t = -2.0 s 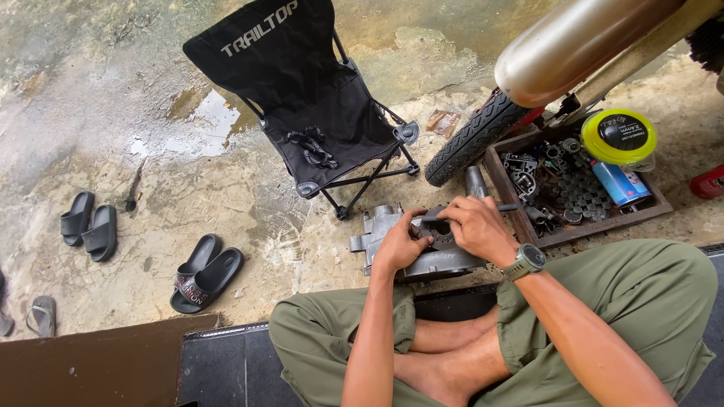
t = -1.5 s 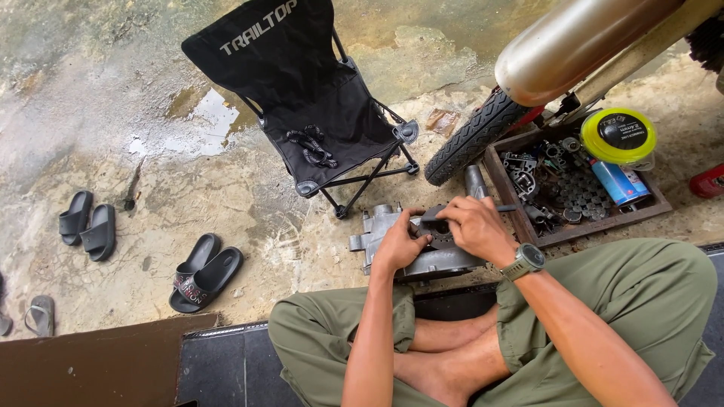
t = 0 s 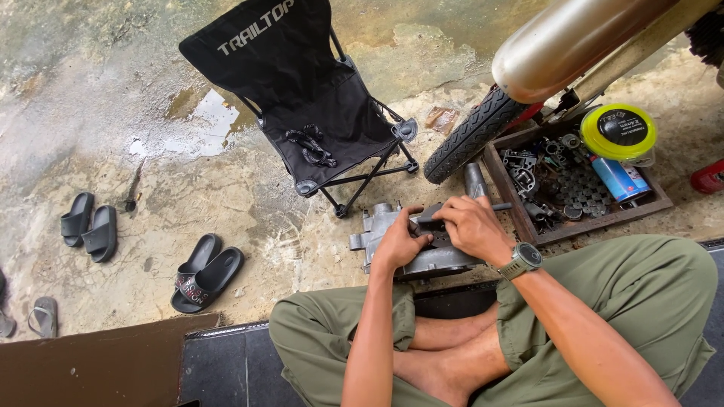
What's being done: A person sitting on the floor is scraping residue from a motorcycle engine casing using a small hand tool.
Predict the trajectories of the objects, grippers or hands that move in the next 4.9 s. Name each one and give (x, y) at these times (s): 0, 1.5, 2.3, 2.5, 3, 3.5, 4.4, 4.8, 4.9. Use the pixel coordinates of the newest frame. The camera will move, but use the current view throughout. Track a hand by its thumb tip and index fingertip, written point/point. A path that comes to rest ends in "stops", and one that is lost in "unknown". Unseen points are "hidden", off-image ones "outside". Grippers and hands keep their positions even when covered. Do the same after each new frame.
thin dark metal scraper: (464, 213) (461, 211) (481, 203) (462, 211) (462, 212) (462, 210) (474, 204) (481, 201) (474, 204)
right hand: (445, 218)/(435, 222) (443, 219)/(433, 222) (461, 206)/(451, 208) (444, 218)/(436, 219) (443, 219)/(436, 221) (445, 216)/(437, 219) (455, 208)/(444, 212) stops

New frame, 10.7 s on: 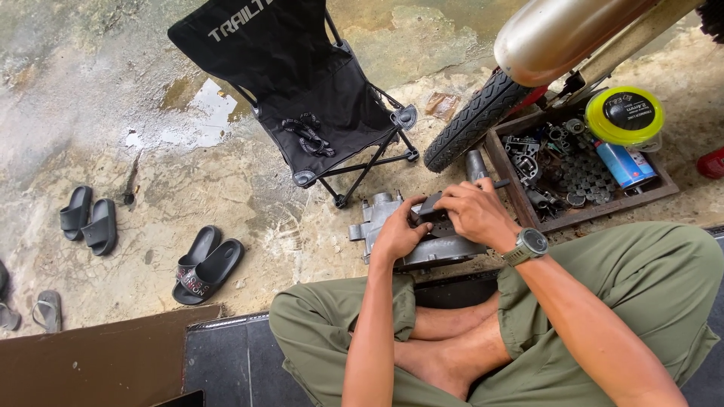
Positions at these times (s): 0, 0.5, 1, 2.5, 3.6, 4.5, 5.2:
left hand: (430, 228)/(425, 200) (430, 228)/(424, 200) (429, 229)/(424, 200) (429, 227)/(424, 199) (430, 229)/(423, 199) (430, 205)/(426, 198) (420, 196)/(427, 196)

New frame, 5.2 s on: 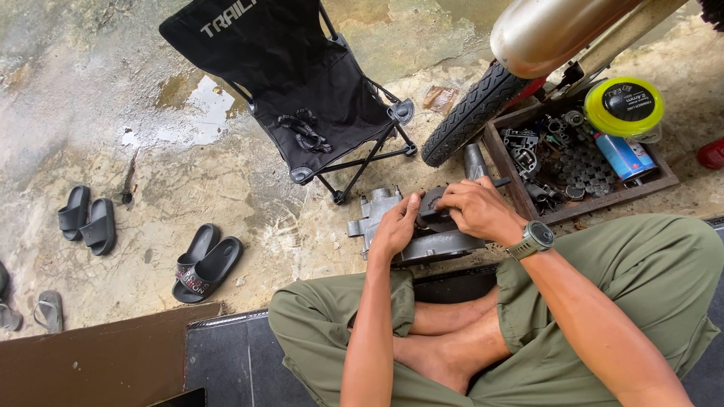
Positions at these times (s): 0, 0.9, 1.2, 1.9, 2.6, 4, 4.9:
left hand: (417, 194)/(424, 193) (414, 210)/(422, 193) (414, 213)/(422, 194) (418, 217)/(422, 194) (416, 216)/(420, 194) (415, 214)/(418, 195) (422, 219)/(418, 198)

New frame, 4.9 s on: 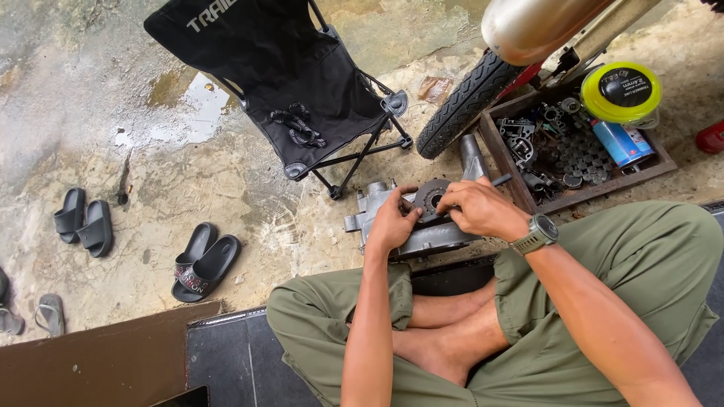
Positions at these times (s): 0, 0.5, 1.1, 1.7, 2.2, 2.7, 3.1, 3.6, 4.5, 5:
thin dark metal scraper: (466, 198) (471, 198) (483, 197) (484, 196) (468, 197) (470, 202) (461, 226) (443, 244) (424, 233) (436, 219)
left hand: (419, 213)/(415, 192) (417, 210)/(415, 192) (422, 214)/(417, 192) (422, 216)/(418, 192) (420, 215)/(417, 192) (414, 218)/(418, 194) (416, 247)/(407, 209) (413, 268)/(400, 215) (410, 245)/(398, 207) (420, 229)/(407, 194)
right hand: (453, 211)/(444, 216) (457, 209)/(447, 214) (468, 206)/(454, 213) (469, 207)/(460, 214) (453, 208)/(443, 214) (452, 210)/(443, 215) (438, 231)/(429, 227) (419, 251)/(410, 244) (413, 234)/(402, 217) (418, 216)/(408, 205)

